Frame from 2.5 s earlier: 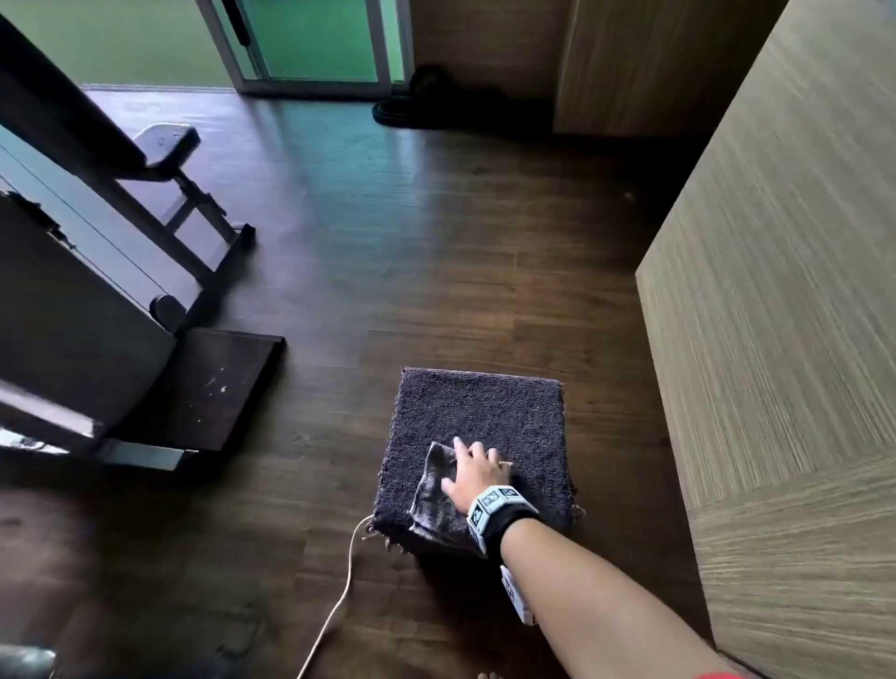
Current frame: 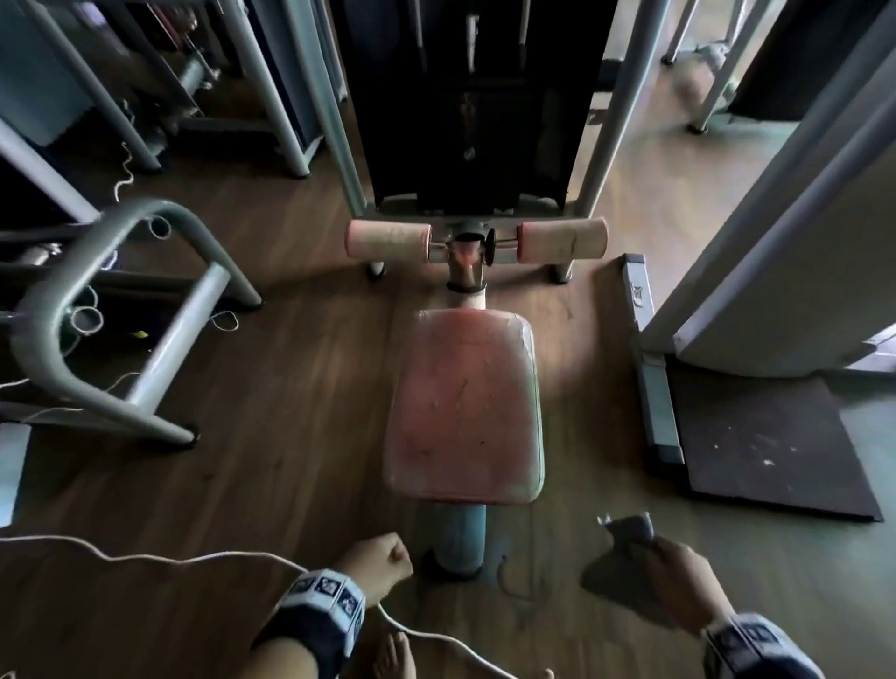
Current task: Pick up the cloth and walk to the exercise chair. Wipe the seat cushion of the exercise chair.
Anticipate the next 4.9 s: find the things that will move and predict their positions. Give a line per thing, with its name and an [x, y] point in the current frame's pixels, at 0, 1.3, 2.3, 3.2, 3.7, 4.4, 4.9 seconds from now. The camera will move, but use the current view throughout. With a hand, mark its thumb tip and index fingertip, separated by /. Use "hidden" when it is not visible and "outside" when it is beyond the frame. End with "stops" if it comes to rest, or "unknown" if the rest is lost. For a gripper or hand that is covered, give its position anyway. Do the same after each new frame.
grey cloth: hidden [512, 407] [518, 433] [509, 456] [489, 457] [484, 450] [459, 465]

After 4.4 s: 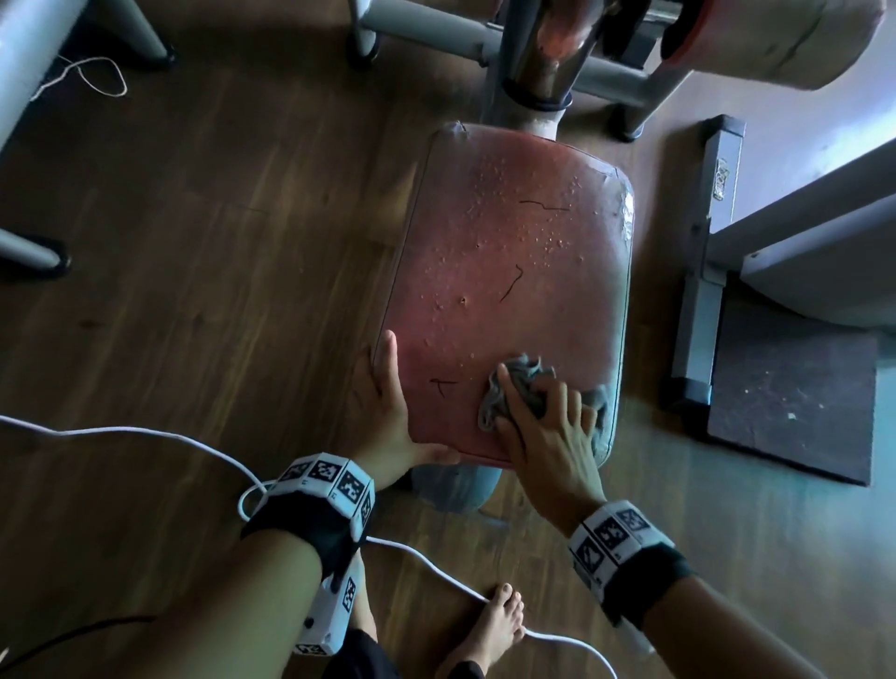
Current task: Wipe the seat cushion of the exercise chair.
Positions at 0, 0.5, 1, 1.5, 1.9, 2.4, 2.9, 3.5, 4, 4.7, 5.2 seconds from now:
grey cloth: [539, 399] [497, 418] [494, 412] [481, 395] [480, 397] [489, 400] [493, 410] [495, 398] [443, 250] [478, 198] [551, 395]
left hand: [461, 457]/[378, 331] [382, 424]/[367, 361] [375, 416]/[369, 368] [376, 414]/[368, 370] [376, 414]/[367, 368] [374, 415]/[368, 368] [375, 416]/[368, 369] [373, 411]/[371, 370] [378, 371]/[371, 347] [385, 376]/[373, 354] [425, 317]/[390, 293]
right hand: [504, 417]/[508, 370] [472, 446]/[453, 398] [482, 448]/[449, 390] [463, 429]/[438, 371] [463, 430]/[438, 375] [467, 431]/[452, 376] [470, 440]/[454, 385] [455, 442]/[444, 391] [406, 289]/[394, 247] [422, 234]/[429, 185] [508, 435]/[510, 379]

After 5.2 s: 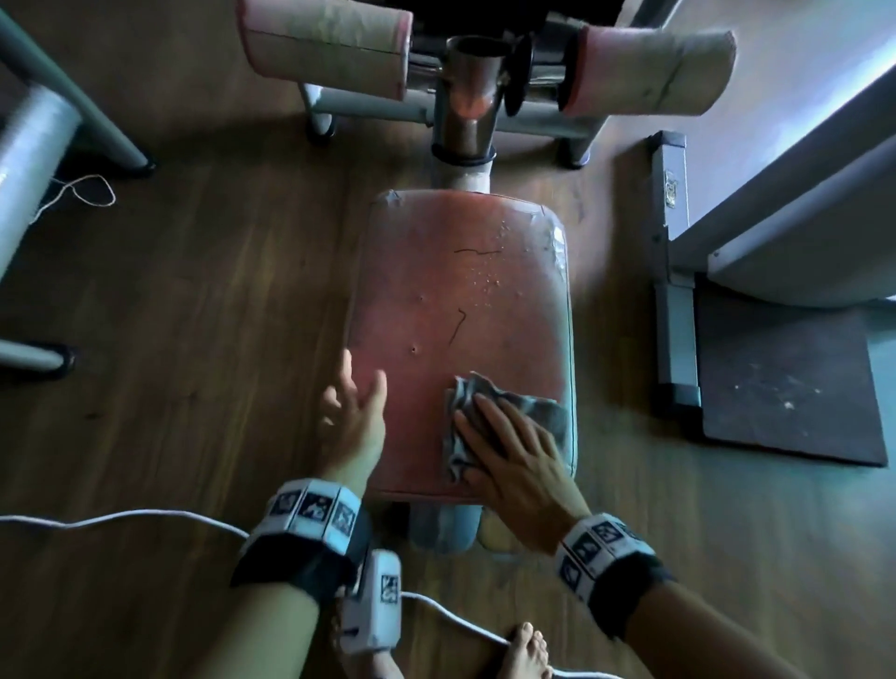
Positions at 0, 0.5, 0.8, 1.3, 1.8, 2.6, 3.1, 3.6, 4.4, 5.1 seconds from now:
grey cloth: [504, 426] [496, 383] [488, 388] [485, 371] [483, 367] [482, 349] [512, 289] [512, 285] [505, 286] [509, 292]
left hand: [375, 370]/[345, 352] [398, 370]/[337, 341] [400, 366]/[336, 334] [400, 369]/[335, 340] [401, 373]/[337, 342] [410, 365]/[337, 343] [401, 372]/[337, 345] [407, 365]/[336, 346] [404, 369]/[338, 346] [402, 374]/[339, 349]
right hand: [467, 470]/[464, 416] [468, 397]/[463, 351] [463, 400]/[460, 354] [466, 375]/[457, 334] [468, 376]/[467, 329] [467, 354]/[463, 310] [505, 287]/[502, 246] [506, 287]/[500, 245] [500, 282]/[490, 243] [508, 288]/[500, 250]

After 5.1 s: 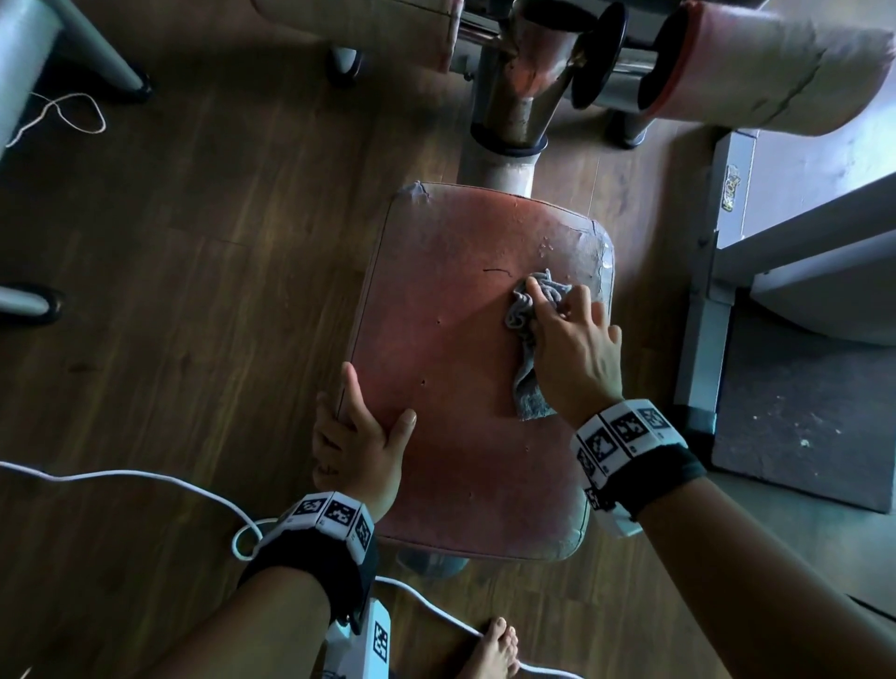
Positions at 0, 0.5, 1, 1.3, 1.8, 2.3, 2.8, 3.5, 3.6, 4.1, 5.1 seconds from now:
grey cloth: [543, 329] [524, 322] [515, 316] [506, 330] [515, 304] [561, 246] [535, 222] [554, 243] [538, 232] [520, 221] [421, 212]
right hand: [542, 325]/[539, 277] [524, 320]/[515, 265] [511, 310]/[500, 257] [503, 322]/[488, 269] [512, 292]/[499, 246] [527, 253]/[563, 211] [491, 239]/[497, 184] [531, 212]/[525, 184] [516, 210]/[509, 178] [496, 216]/[474, 179] [401, 221]/[383, 180]

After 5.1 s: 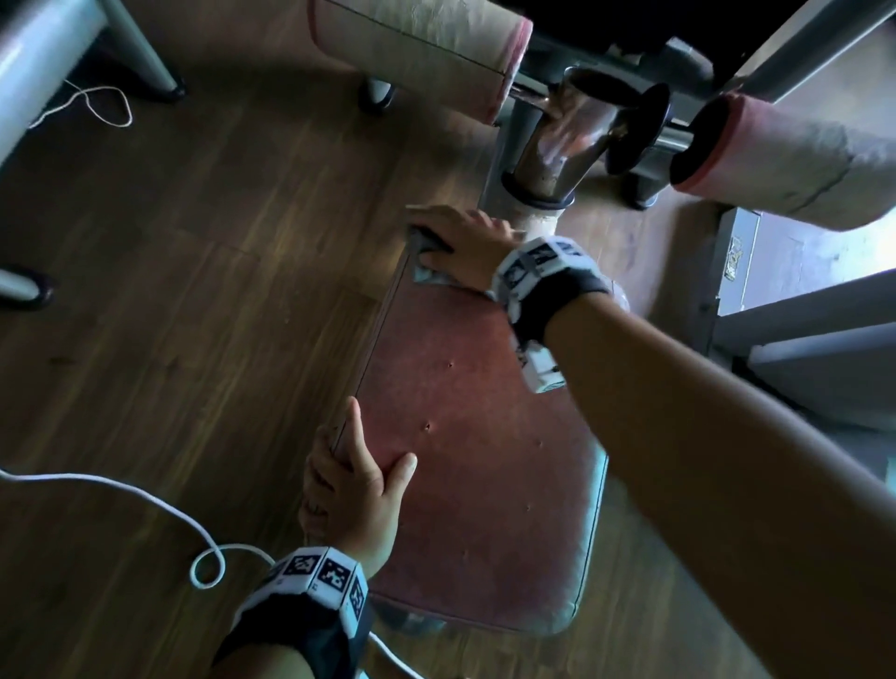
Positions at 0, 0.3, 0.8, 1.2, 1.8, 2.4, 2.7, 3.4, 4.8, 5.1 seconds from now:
grey cloth: [442, 252] [552, 272] [613, 347] [614, 346] [606, 419] [599, 445] [605, 408] [580, 558] [556, 611] [518, 617]
left hand: [414, 460]/[344, 407] [413, 460]/[345, 406] [419, 460]/[345, 397] [412, 462]/[344, 401] [405, 450]/[341, 393] [403, 443]/[340, 392] [403, 443]/[338, 393] [407, 445]/[344, 394] [340, 450]/[357, 408] [342, 454]/[360, 405]
right hand: [422, 259]/[408, 217] [495, 263]/[504, 221] [607, 367]/[627, 321] [615, 367]/[628, 319] [604, 446]/[618, 391] [599, 472]/[614, 419] [602, 440]/[619, 384] [570, 581]/[599, 532] [525, 604]/[589, 617] [485, 605]/[551, 617]

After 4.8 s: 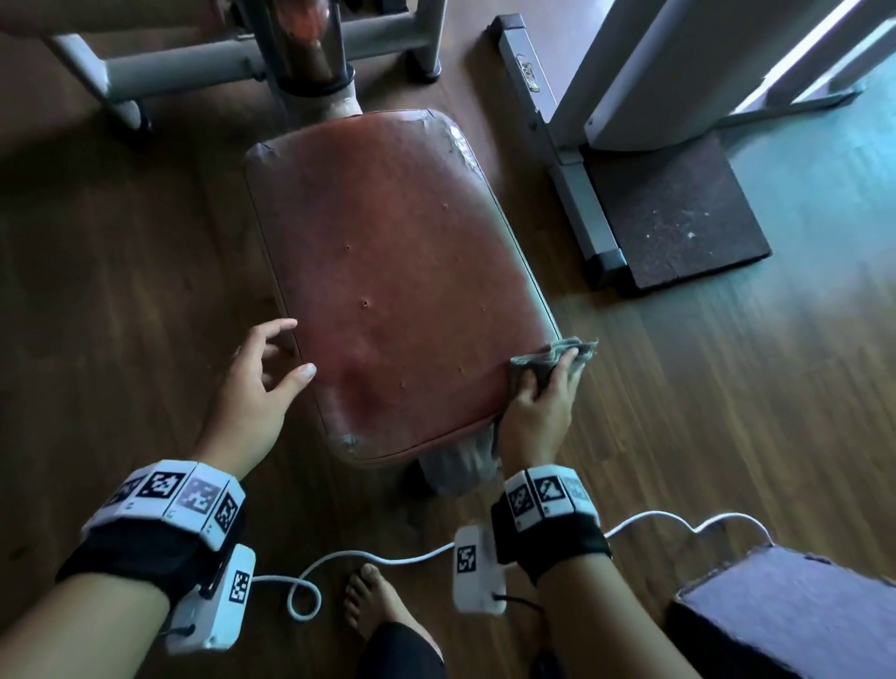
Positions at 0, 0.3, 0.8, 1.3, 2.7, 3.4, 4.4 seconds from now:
grey cloth: [552, 361] [529, 383] [470, 410] [490, 396] [422, 376] [400, 424] [400, 440]
left hand: [309, 366]/[296, 323] [314, 370]/[298, 321] [316, 370]/[296, 323] [316, 369]/[293, 322] [457, 380]/[394, 342] [423, 418]/[357, 432] [441, 434]/[380, 444]
right hand: [529, 373]/[575, 347] [502, 395]/[550, 365] [439, 426]/[485, 390] [462, 419]/[500, 382] [527, 331]/[519, 278] stops

